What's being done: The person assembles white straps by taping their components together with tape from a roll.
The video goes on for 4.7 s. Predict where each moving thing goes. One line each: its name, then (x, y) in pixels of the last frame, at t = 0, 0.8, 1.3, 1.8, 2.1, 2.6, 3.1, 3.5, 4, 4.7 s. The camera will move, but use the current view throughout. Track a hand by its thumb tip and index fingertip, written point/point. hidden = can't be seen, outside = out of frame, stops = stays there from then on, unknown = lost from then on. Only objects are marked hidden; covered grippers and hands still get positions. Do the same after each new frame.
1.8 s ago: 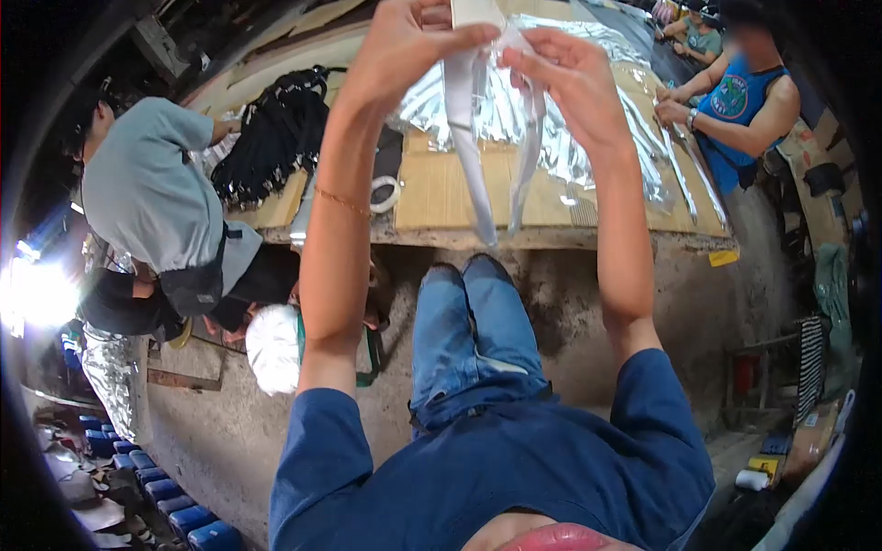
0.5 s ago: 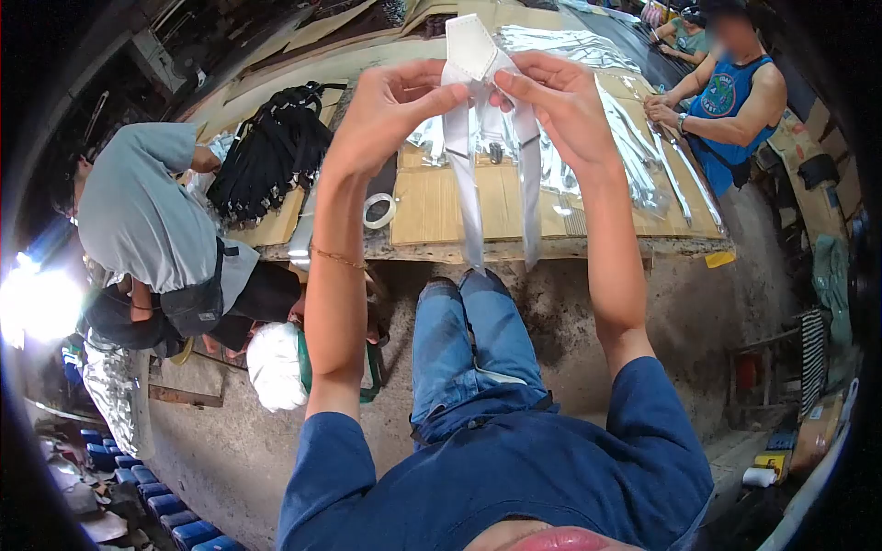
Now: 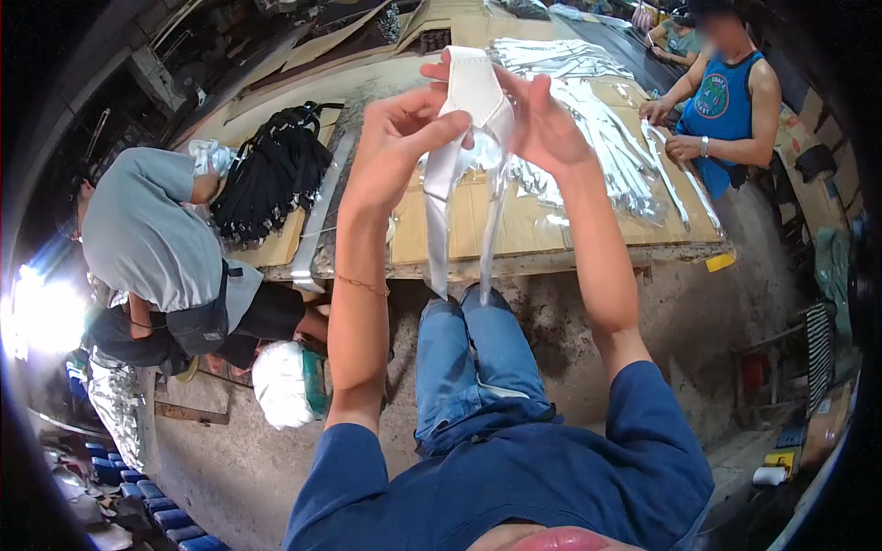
white Y-shaped suspenders: (475, 117) (470, 130) (468, 103) (443, 127) (433, 126) (403, 124) (394, 115) (410, 101) (435, 103) (455, 127)
bunch of clear plastic wrapping: (462, 207) (486, 246) (449, 191) (430, 229) (405, 218) (393, 218) (390, 244) (414, 231) (457, 276) (435, 321)
left hand: (462, 120)/(469, 114) (456, 96)/(485, 79) (445, 118)/(425, 87) (410, 140)/(405, 115) (396, 132)/(390, 114) (372, 136)/(367, 123) (400, 144)/(383, 115) (428, 225)/(414, 155) (472, 274)/(479, 268) (440, 322)/(432, 329)
right hand: (544, 78)/(444, 61) (460, 95)/(454, 78) (469, 79)/(446, 56) (444, 98)/(420, 76) (429, 92)/(412, 70) (389, 51)/(378, 68) (381, 22)/(371, 63) outside/(379, 14) outside outside

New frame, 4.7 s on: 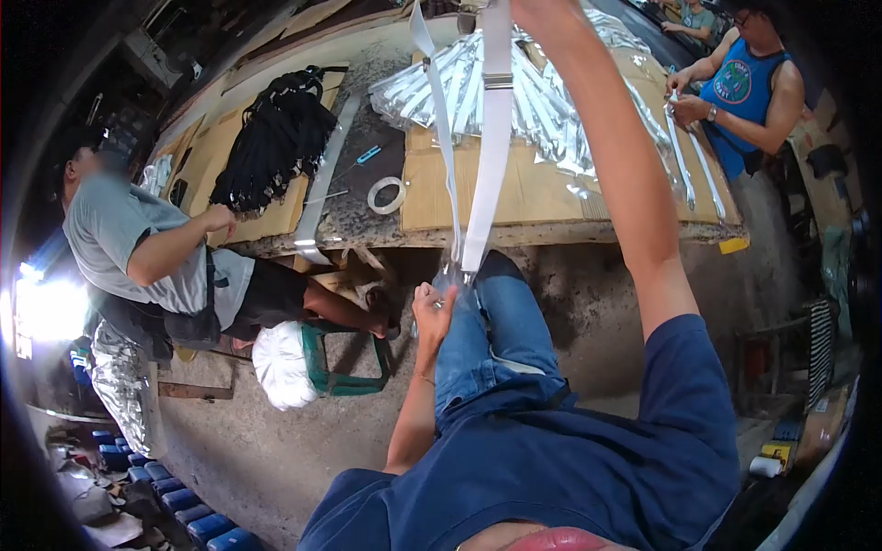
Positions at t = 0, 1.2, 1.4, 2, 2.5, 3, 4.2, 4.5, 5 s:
white Y-shaped suspenders: (489, 83) (448, 144) (446, 157) (462, 170) (473, 171) (506, 107) (488, 134) stops
bunch of clear plastic wrapping: (449, 292) (359, 184) (320, 182) (376, 120) (373, 137) (404, 193) (488, 291) (472, 293) (471, 314)
left hand: (454, 294)/(446, 300) (322, 156)/(331, 147) (242, 151)/(263, 150) (332, 88)/(333, 86) (403, 106)/(368, 107) (387, 145)/(391, 137) (494, 261)/(488, 249) (472, 268)/(468, 261) (480, 322)/(476, 312)
right hand: outside (421, 38)/(388, 50) (423, 69)/(395, 80) (444, 81)/(419, 89) (444, 88)/(413, 94) outside (475, 52)/(477, 51) (486, 67)/(486, 65) (487, 52)/(469, 53)

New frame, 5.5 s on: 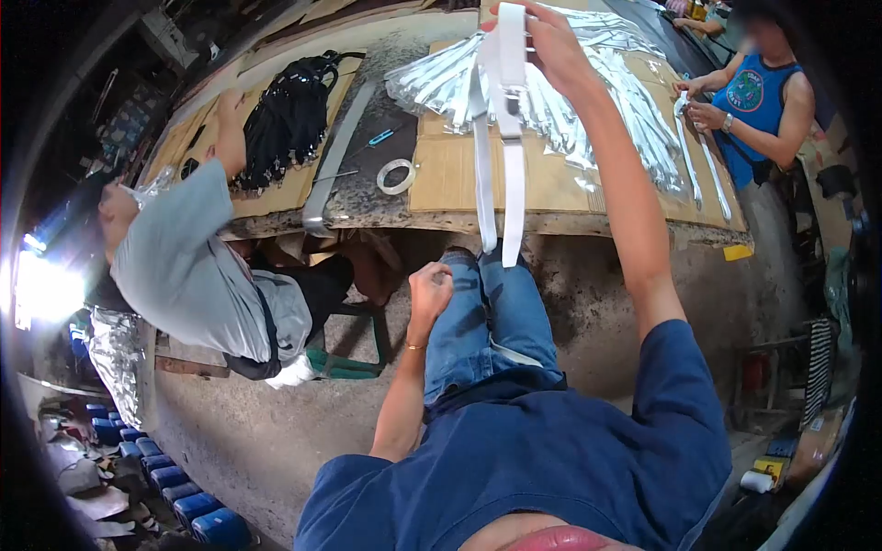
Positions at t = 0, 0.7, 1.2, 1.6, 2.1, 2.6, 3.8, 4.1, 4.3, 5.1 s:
bunch of clear plastic wrapping: (440, 278) (472, 295) (465, 253) (490, 258) (521, 263) (536, 280) hidden hidden hidden hidden
small blue thread snips: hidden hidden hidden hidden hidden hidden (456, 260) (482, 236) (469, 230) hidden
left hand: (444, 276)/(448, 273) (484, 284)/(475, 296) (482, 237)/(481, 256) (523, 248)/(524, 253) (522, 265)/(517, 242) (472, 271)/(461, 253) (454, 262)/(452, 261) (469, 238)/(465, 239) (461, 224)/(455, 228) (481, 257)/(475, 254)
right hand: (511, 14)/(498, 10) (505, 52)/(511, 46) (500, 223)/(494, 211) (529, 246)/(514, 237) (527, 256)/(512, 254) (543, 264)/(535, 265) (486, 350)/(487, 347) (488, 364)/(488, 360) (504, 322)/(498, 309) (490, 276)/(490, 272)

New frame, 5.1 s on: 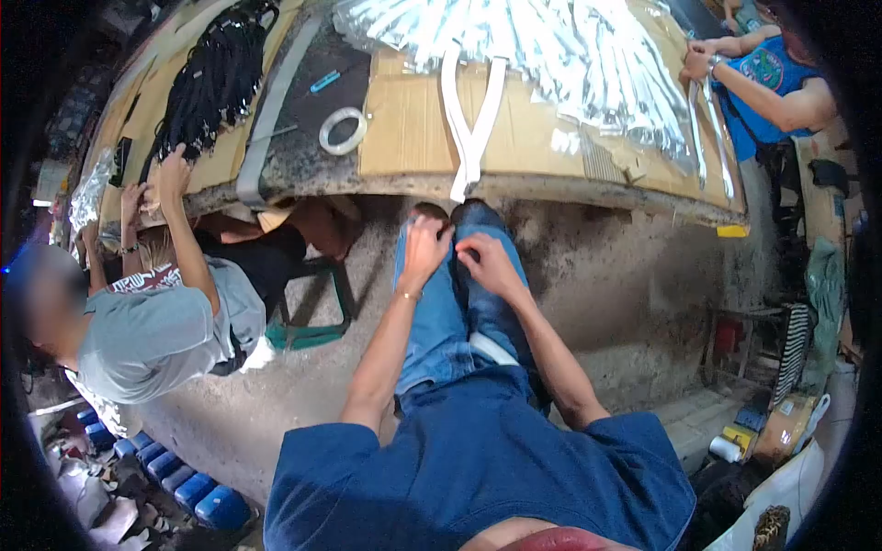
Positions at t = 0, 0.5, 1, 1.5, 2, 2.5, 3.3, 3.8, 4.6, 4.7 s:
white Y-shaped suspenders: (474, 63) (472, 64) (474, 54) outside (466, 30) (456, 35) (460, 42) stops
long clear plastic sleeve: hidden hidden hidden hidden hidden hidden (268, 132) (255, 177) (221, 152) (209, 143)
left hand: (451, 228)/(443, 223) (463, 158)/(443, 165) (446, 102)/(450, 112) outside (423, 133)/(426, 140) (413, 146)/(404, 139) (263, 206)/(266, 202) (255, 227)/(258, 228) (155, 210)/(158, 208) (126, 193)/(129, 191)
right hand: (462, 253)/(462, 248) (483, 116)/(497, 120) (521, 38)/(517, 43) outside (523, 101)/(520, 86) (526, 141)/(534, 116) (409, 136)/(421, 124) (418, 136)/(425, 124) stops

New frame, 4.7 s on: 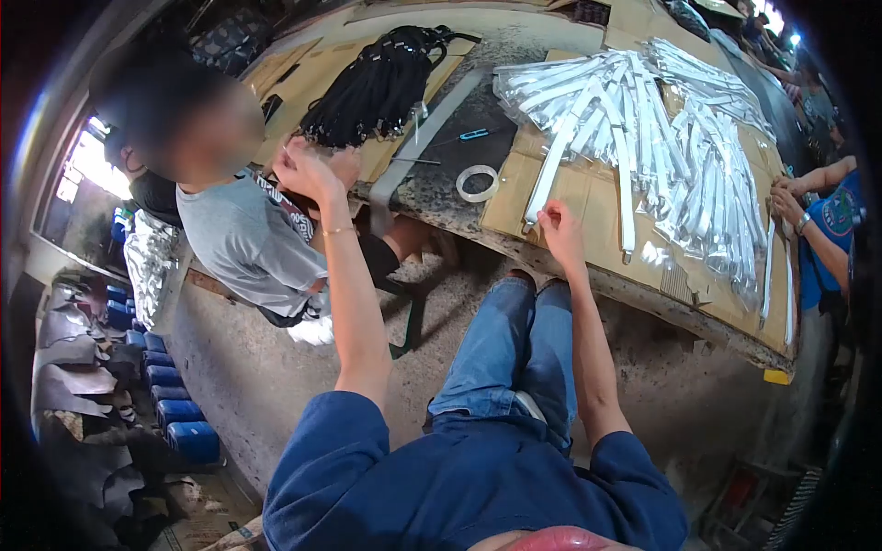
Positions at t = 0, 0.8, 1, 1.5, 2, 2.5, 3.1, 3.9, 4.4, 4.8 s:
long clear plastic sleeve: (372, 143) (499, 253) (480, 265) (458, 273) (475, 289) (499, 306) (501, 296) (495, 303) (514, 291) (519, 279)
left hand: (292, 143)/(292, 143) (506, 292)/(498, 288) (487, 292)/(491, 291) (481, 290)/(487, 290) (500, 322)/(499, 319) (502, 315)/(504, 313) (504, 300)/(506, 299) (500, 288)/(500, 287) (510, 291)/(507, 290) (508, 292)/(510, 293)
right hand: (541, 213)/(549, 205) (496, 299)/(491, 289) (493, 307)/(491, 304) (484, 321)/(480, 315) (501, 347)/(495, 343) (516, 325)/(513, 316) (495, 322)/(505, 298) (494, 319)/(496, 309) (523, 291)/(516, 287) (525, 293)/(529, 280)

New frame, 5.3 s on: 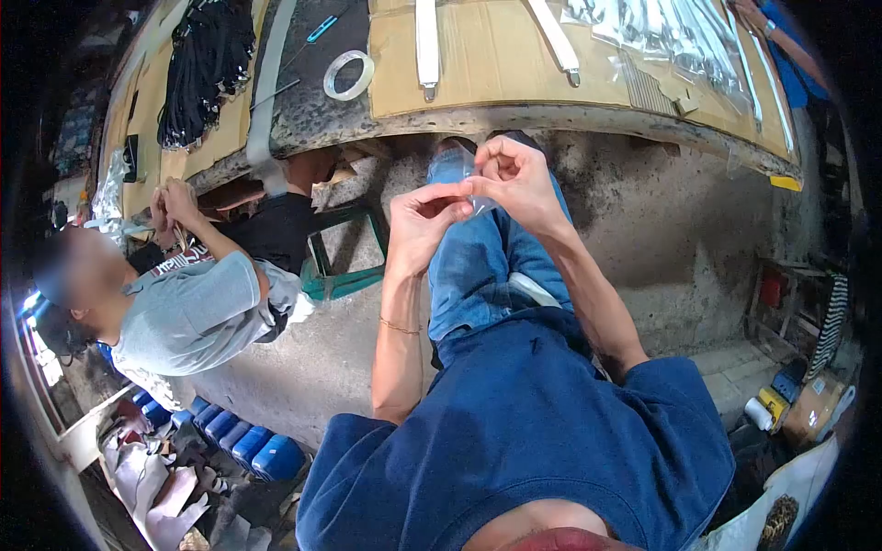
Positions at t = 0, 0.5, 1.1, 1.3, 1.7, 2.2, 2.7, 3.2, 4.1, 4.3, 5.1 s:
white Y-shaped suspenders: (427, 33) (427, 33) outside outside outside outside outside outside (412, 5) (409, 5) (395, 5)
long clear plastic sleeve: (455, 172) (443, 169) (431, 143) (436, 140) (437, 138) (431, 127) (410, 103) (409, 85) (398, 86) (392, 96) (389, 75)
left hand: (471, 207)/(468, 194) (433, 176)/(434, 163) (428, 121)/(424, 121) (435, 118)/(432, 118) (433, 122)/(433, 119) (430, 108)/(431, 111) (406, 85)/(416, 91) (405, 84)/(416, 88) (397, 21)/(410, 28) (387, 6)/(399, 11) outside/(399, 6)
right hand: (466, 186)/(483, 165) (457, 189)/(455, 163) (421, 66)/(426, 61) (422, 76)/(419, 57) (427, 79)/(419, 59) (423, 82)/(416, 67) (407, 61)/(404, 66) (405, 21)/(405, 23) outside outside outside

